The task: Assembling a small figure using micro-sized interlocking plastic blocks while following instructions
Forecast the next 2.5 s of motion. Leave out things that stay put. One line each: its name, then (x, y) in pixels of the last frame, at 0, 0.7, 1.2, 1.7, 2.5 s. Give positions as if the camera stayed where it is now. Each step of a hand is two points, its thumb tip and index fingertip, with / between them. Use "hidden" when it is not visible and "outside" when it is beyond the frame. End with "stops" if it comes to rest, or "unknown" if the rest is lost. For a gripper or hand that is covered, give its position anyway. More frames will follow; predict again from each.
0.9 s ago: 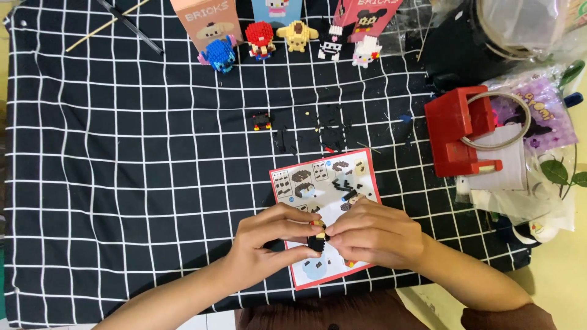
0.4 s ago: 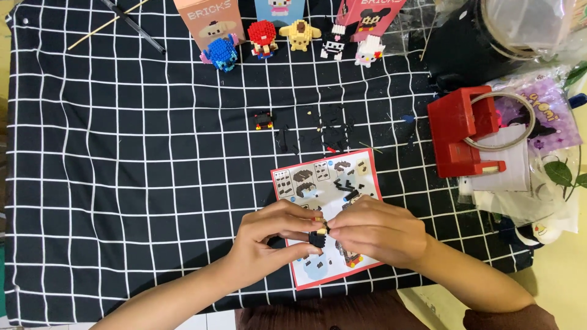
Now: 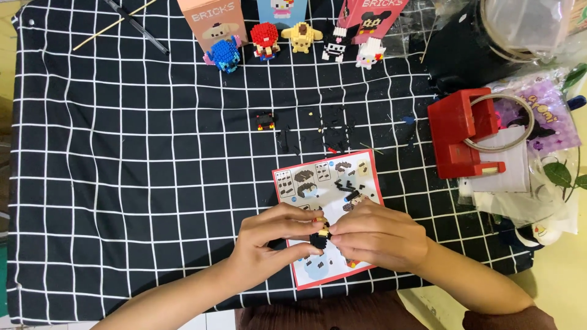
black and tan micro-block figure head: (320, 236) (319, 235) (319, 240) (321, 241) (302, 205)
left hand: (318, 254)/(320, 228) (314, 252)/(319, 226) (318, 260)/(318, 238) (318, 262)/(317, 235) (297, 213)/(305, 187)
right hand: (335, 243)/(335, 240) (335, 243)/(332, 240) (335, 246)/(335, 246) (335, 244)/(338, 246) (329, 211)/(322, 207)

